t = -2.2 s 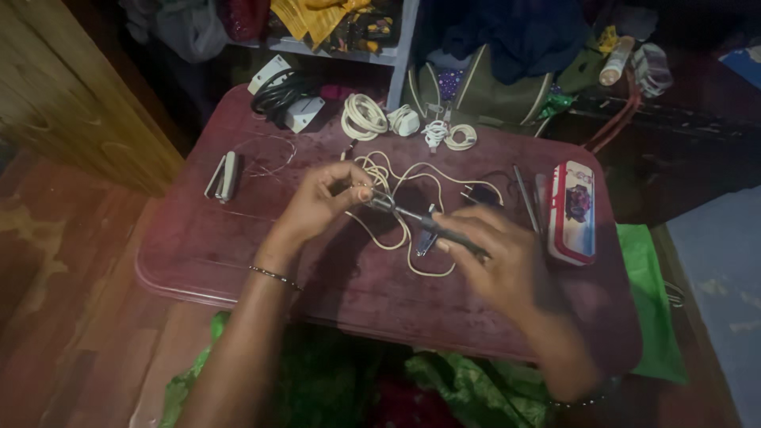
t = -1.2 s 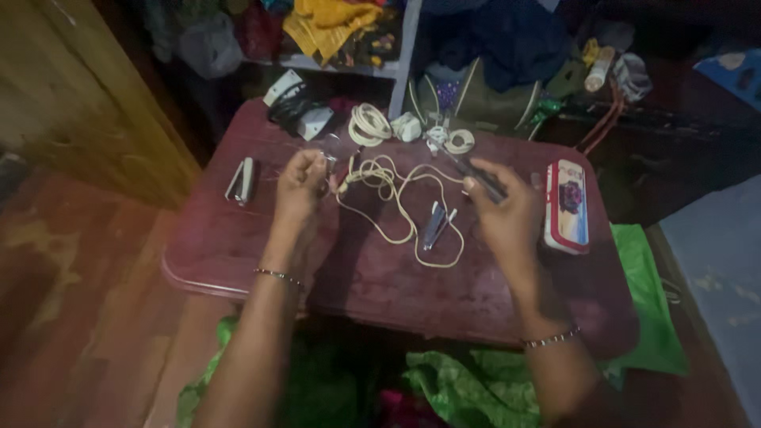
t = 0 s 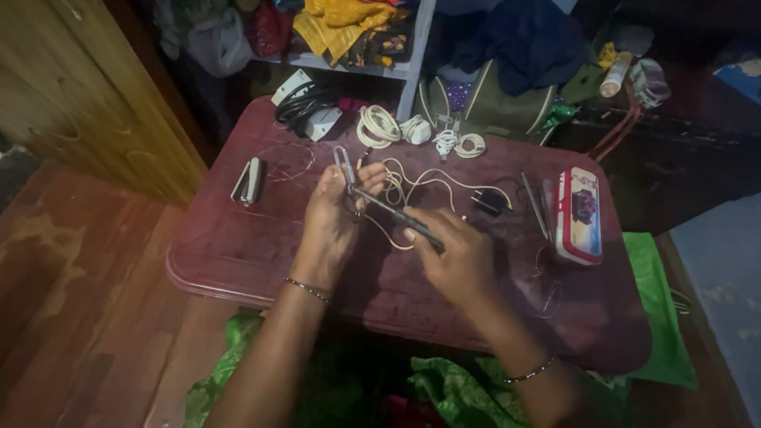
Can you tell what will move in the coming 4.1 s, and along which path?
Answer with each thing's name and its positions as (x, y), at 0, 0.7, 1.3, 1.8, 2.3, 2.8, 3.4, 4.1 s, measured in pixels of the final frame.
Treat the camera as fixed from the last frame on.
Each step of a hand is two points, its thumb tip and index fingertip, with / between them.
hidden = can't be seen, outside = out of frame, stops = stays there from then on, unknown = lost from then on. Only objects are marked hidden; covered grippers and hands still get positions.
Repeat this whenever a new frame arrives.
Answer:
black-handled screwdriver: (401, 218) (404, 217) (428, 199) (416, 201) (434, 206) (422, 210) (420, 216) (429, 220)
small metal padlock: (348, 176) (363, 177) (347, 169) (382, 175) (362, 166) (369, 170) (374, 173) (382, 167)
left hand: (336, 166)/(353, 164) (352, 165)/(363, 174) (326, 167)/(360, 159) (375, 172)/(382, 166) (359, 160)/(359, 158) (364, 165)/(364, 163) (367, 169)/(369, 168) (376, 167)/(380, 167)
right hand: (410, 231)/(409, 209) (414, 228)/(409, 211) (442, 209)/(435, 194) (435, 217)/(432, 200) (443, 220)/(443, 199) (428, 224)/(431, 200) (426, 231)/(429, 207) (450, 222)/(432, 212)

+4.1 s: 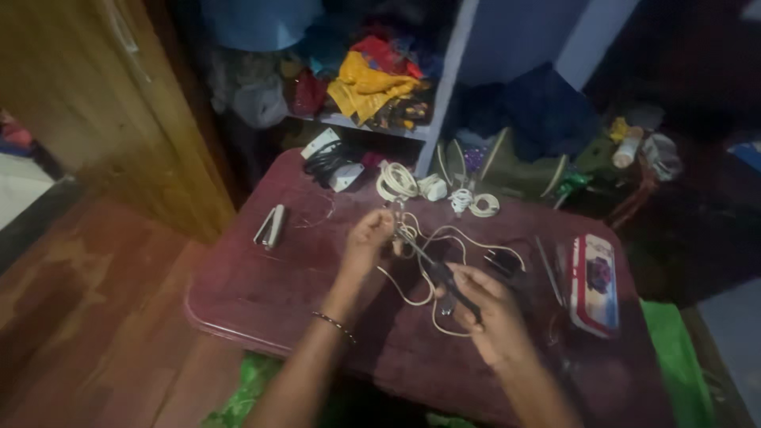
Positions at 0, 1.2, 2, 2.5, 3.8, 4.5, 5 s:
black-handled screwdriver: (440, 273) (461, 281) (458, 281) (459, 277) (420, 289) (432, 272) (431, 273)
small metal padlock: (397, 221) (398, 246) (402, 250) (404, 249) (365, 237) (376, 243) (378, 245)
left hand: (391, 221)/(395, 221) (397, 224)/(395, 244) (401, 228)/(398, 249) (401, 230)/(397, 253) (357, 219)/(355, 241) (370, 226)/(378, 240) (371, 226)/(377, 242)
right hand: (461, 277)/(443, 266) (464, 293)/(462, 271) (460, 296)/(457, 271) (466, 288)/(461, 267) (433, 279)/(416, 274) (437, 289)/(433, 261) (438, 290)/(435, 259)

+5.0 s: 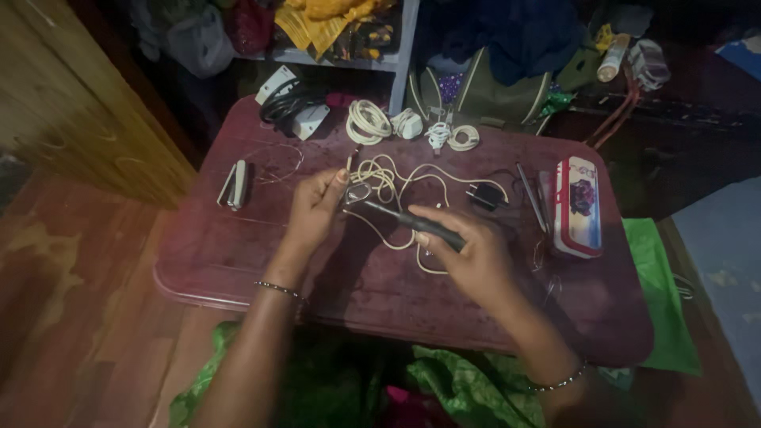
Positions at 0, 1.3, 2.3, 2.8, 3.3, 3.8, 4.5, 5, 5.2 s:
black-handled screwdriver: (411, 221) (448, 186) (392, 205) (399, 208) (421, 215) (413, 214) (426, 210) (432, 218) (432, 218)
small metal padlock: (353, 195) (326, 148) (349, 161) (361, 159) (372, 172) (374, 172) (370, 170) (376, 187) (375, 190)
left hand: (343, 175)/(352, 192) (314, 133)/(334, 146) (345, 157)/(348, 162) (354, 158)/(361, 167) (370, 162)/(375, 175) (368, 162)/(374, 174) (363, 163)/(366, 173) (373, 174)/(381, 187) (376, 173)/(371, 192)
right hand: (420, 238)/(414, 205) (458, 200)/(449, 185) (397, 224)/(397, 196) (407, 230)/(407, 197) (445, 218)/(428, 208) (425, 227)/(421, 203) (432, 233)/(432, 197) (437, 236)/(436, 203) (436, 237)/(434, 203)

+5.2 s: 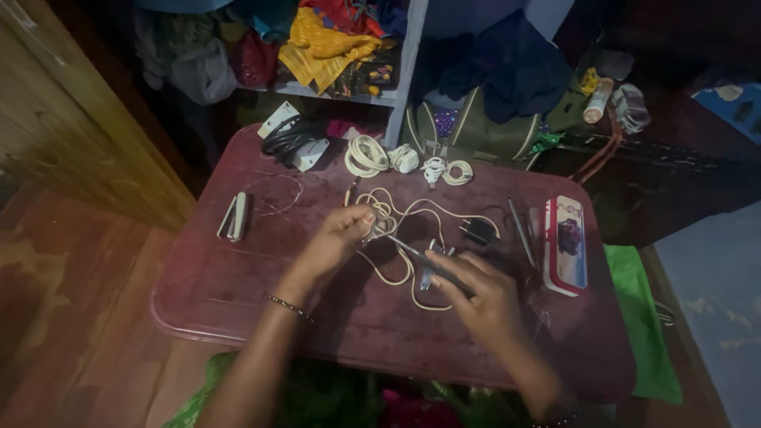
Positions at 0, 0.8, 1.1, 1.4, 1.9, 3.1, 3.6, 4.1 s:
black-handled screwdriver: (429, 264) (426, 268) (436, 258) (425, 266) (418, 267) (416, 272) (418, 274) (406, 262)
small metal padlock: (373, 232) (382, 229) (356, 205) (371, 223) (375, 224) (373, 225) (377, 235) (326, 230)
left hand: (374, 216)/(369, 234) (376, 217)/(383, 232) (346, 198)/(356, 207) (365, 205)/(376, 214) (370, 205)/(380, 218) (364, 209)/(375, 217) (369, 210)/(384, 223) (315, 220)/(329, 234)
right hand: (433, 282)/(431, 249) (448, 272)/(429, 259) (447, 274)/(443, 250) (432, 285)/(433, 258) (426, 293)/(427, 263) (423, 289)/(422, 260) (423, 286)/(422, 258) (386, 267)/(384, 258)

